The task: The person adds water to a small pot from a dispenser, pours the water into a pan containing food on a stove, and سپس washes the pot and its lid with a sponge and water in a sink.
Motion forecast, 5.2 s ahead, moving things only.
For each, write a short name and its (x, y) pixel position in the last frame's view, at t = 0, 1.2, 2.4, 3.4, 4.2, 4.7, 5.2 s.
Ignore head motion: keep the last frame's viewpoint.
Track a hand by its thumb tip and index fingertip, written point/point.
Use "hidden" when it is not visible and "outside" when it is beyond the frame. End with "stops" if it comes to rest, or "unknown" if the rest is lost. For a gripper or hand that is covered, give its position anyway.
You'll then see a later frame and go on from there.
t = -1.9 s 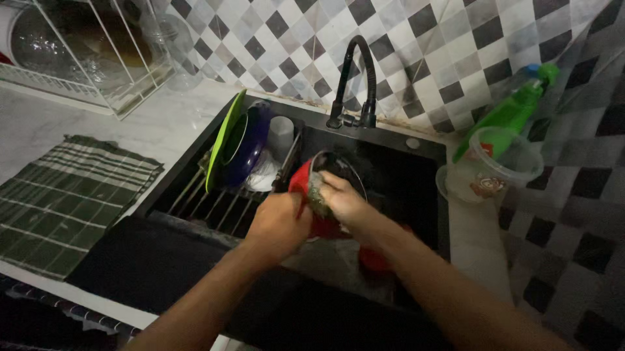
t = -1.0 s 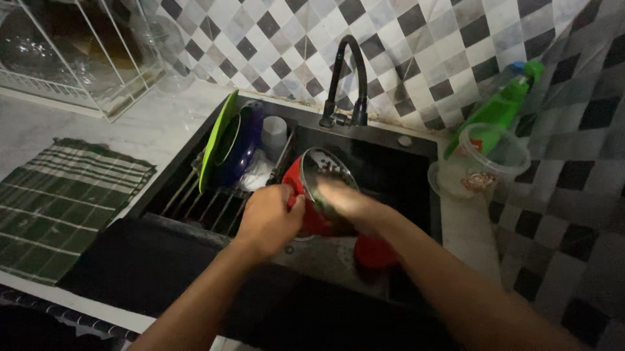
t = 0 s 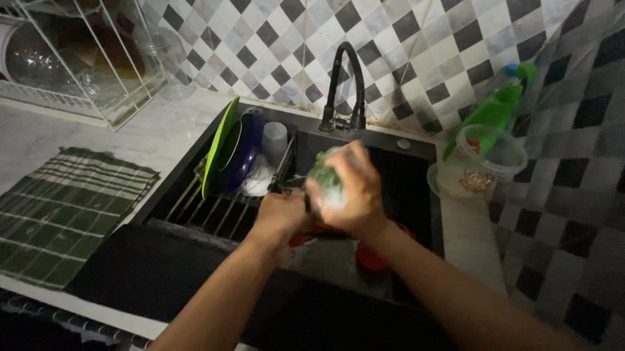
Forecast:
small red pot with steel interior: (312, 207) (316, 193) (334, 174) (306, 195) (306, 171) (294, 167) (308, 180)
green scouring sponge: (328, 178) (333, 158) (368, 157) (329, 167) (361, 188) (390, 177) (373, 189)
left hand: (302, 191)/(310, 206) (297, 182)/(295, 188) (342, 208)/(303, 170) (270, 148)/(279, 170) (252, 150)/(276, 151) (269, 120)/(275, 152) (301, 133)/(275, 165)
right hand: (314, 183)/(329, 168) (325, 146)/(326, 137) (357, 139)/(349, 133) (323, 152)/(339, 146) (371, 168)/(387, 180) (383, 148)/(367, 156) (362, 161)/(356, 163)

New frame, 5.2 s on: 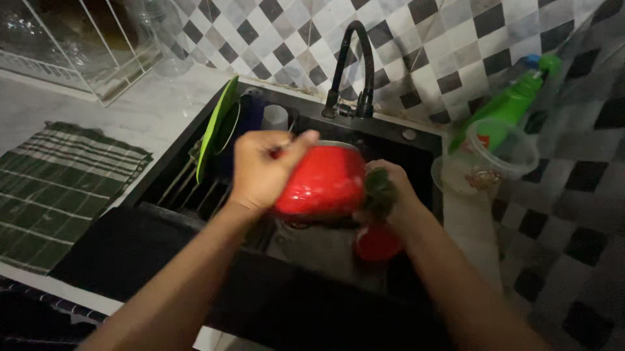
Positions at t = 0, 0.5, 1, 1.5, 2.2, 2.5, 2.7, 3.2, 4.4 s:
small red pot with steel interior: (320, 181) (342, 180) (373, 168) stops
red pot lid: (379, 241) (379, 241) (379, 241) (358, 241) (361, 195) (362, 164) (361, 147) (366, 139) (342, 144)
green scouring sponge: (378, 193) (392, 181) (404, 191) (397, 231) (390, 233) (399, 182) (476, 121) (479, 160) (331, 152)
left hand: (315, 132)/(285, 163) (309, 170)/(298, 156) (330, 219)/(327, 217) (329, 223)/(331, 223) (328, 203)/(297, 204) (323, 180)/(327, 185) (321, 177)/(328, 175) (326, 175)/(335, 171) (304, 141)/(334, 151)
right hand: (369, 164)/(363, 165) (374, 174)/(377, 170) (397, 203)/(412, 189) (374, 251)/(393, 245) (371, 226)/(375, 231) (378, 163)/(389, 162) (474, 81)/(472, 88) (478, 152)/(471, 145) (324, 167)/(325, 133)

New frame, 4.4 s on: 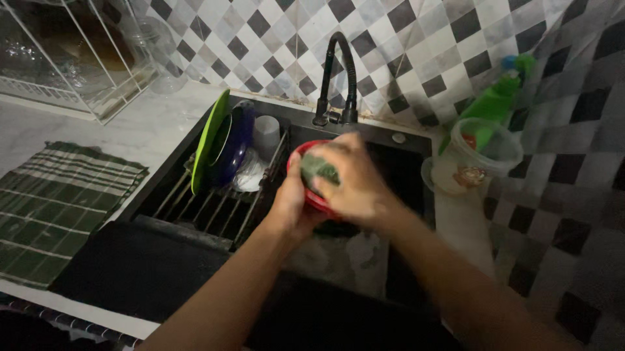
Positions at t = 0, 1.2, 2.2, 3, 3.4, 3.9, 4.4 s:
red pot lid: (318, 178) (308, 171) (313, 188) (346, 185) (366, 191) (330, 176) (339, 188)
green scouring sponge: (319, 170) (325, 165) (337, 147) (394, 174) (381, 194) (339, 166) (351, 155)
left hand: (292, 158)/(324, 165) (291, 157)/(295, 134) (302, 161)/(300, 152) (320, 192)/(330, 180) (344, 170)/(369, 178) (310, 142)/(338, 143) (315, 154)/(342, 159)
right hand: (313, 185)/(312, 150) (330, 173)/(332, 151) (331, 156)/(351, 138) (399, 176)/(397, 157) (391, 141)/(379, 150) (336, 156)/(343, 146) (346, 139)/(345, 143)

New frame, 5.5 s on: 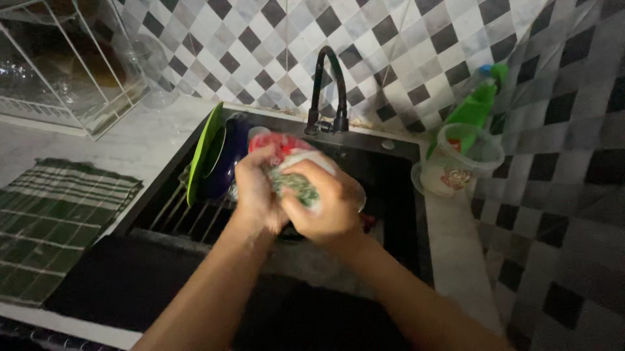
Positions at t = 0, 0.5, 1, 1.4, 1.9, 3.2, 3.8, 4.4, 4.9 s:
red pot lid: (283, 161) (285, 151) (288, 162) (283, 163) (274, 161) (312, 151) (347, 185) (361, 152) (349, 165)
green scouring sponge: (297, 185) (341, 150) (331, 173) (330, 169) (305, 163) (352, 186) (376, 190) (370, 181) (358, 201)
left hand: (274, 144)/(298, 143) (271, 147)/(304, 126) (287, 162)/(314, 147) (275, 160)/(304, 147) (288, 149)/(304, 146) (322, 175)/(326, 142) (310, 209)/(313, 209) (321, 209)/(323, 214) (323, 209)/(327, 216)
right hand: (289, 192)/(288, 173) (352, 127)/(344, 126) (321, 156)/(313, 147) (323, 171)/(316, 156) (302, 158)/(298, 144) (352, 131)/(345, 137) (360, 188)/(367, 183) (369, 197)/(360, 174) (370, 222)/(366, 216)

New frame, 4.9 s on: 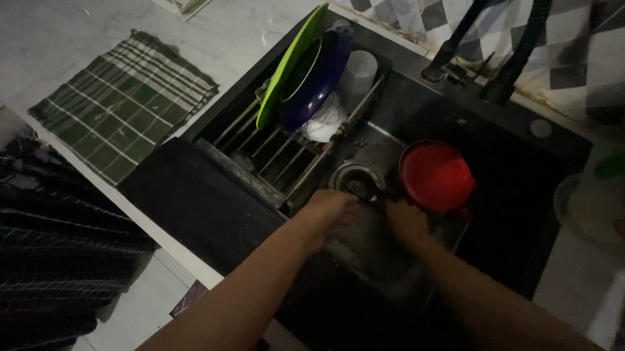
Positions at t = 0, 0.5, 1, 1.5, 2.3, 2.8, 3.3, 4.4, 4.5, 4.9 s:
green scouring sponge: (391, 195) (369, 212) (391, 206) (412, 229) (372, 247) outside (536, 191) (555, 195) (558, 199) outside
black kitchen tongs: (376, 200) (357, 190) (400, 175) (415, 190) (353, 172) (356, 182) (371, 178) (360, 175) (371, 174) (382, 183)
left hand: (354, 198)/(354, 204) (353, 206)/(349, 191) (369, 194)/(378, 204) (381, 210)/(379, 212) (370, 191)/(368, 212) (355, 200)/(348, 216) (352, 177)/(344, 216) (354, 171)/(352, 207) (360, 170)/(358, 205) (361, 158)/(345, 205)
right hand: (394, 218)/(392, 210) (371, 179)/(367, 192) (409, 169)/(392, 171) (438, 188)/(405, 192) (365, 212)/(356, 210) outside (601, 130)/(601, 124) (589, 78)/(589, 88) stops

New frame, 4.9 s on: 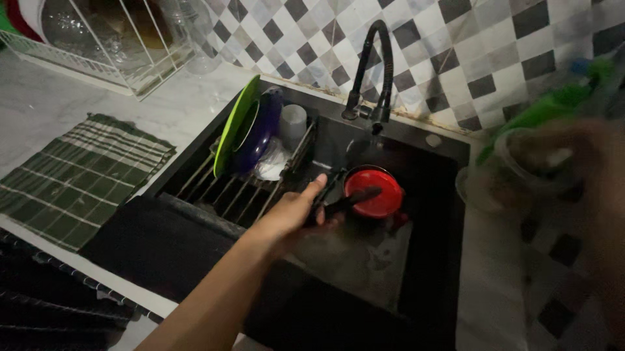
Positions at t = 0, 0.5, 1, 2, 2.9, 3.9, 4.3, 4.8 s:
green scouring sponge: (552, 161) (375, 188) (356, 183) (353, 193) (372, 199) (373, 190) (412, 196) (374, 216)
black kitchen tongs: (342, 192) (353, 189) (350, 200) (345, 209) (359, 221) (355, 210) (351, 213) (356, 198)
left hand: (321, 177)/(318, 216) (331, 195)/(323, 233) (337, 237)/(319, 241) (300, 227)/(295, 220) (316, 241)/(310, 239) (313, 241)/(303, 245) (310, 248)/(309, 245) (330, 233)/(325, 238)
right hand: (479, 84)/(482, 93) (375, 173)/(374, 178) (348, 189)/(360, 185) (350, 211)/(355, 199) (364, 208)/(381, 196) (363, 201)/(368, 195) (396, 188)/(393, 192) (364, 197)/(361, 198)

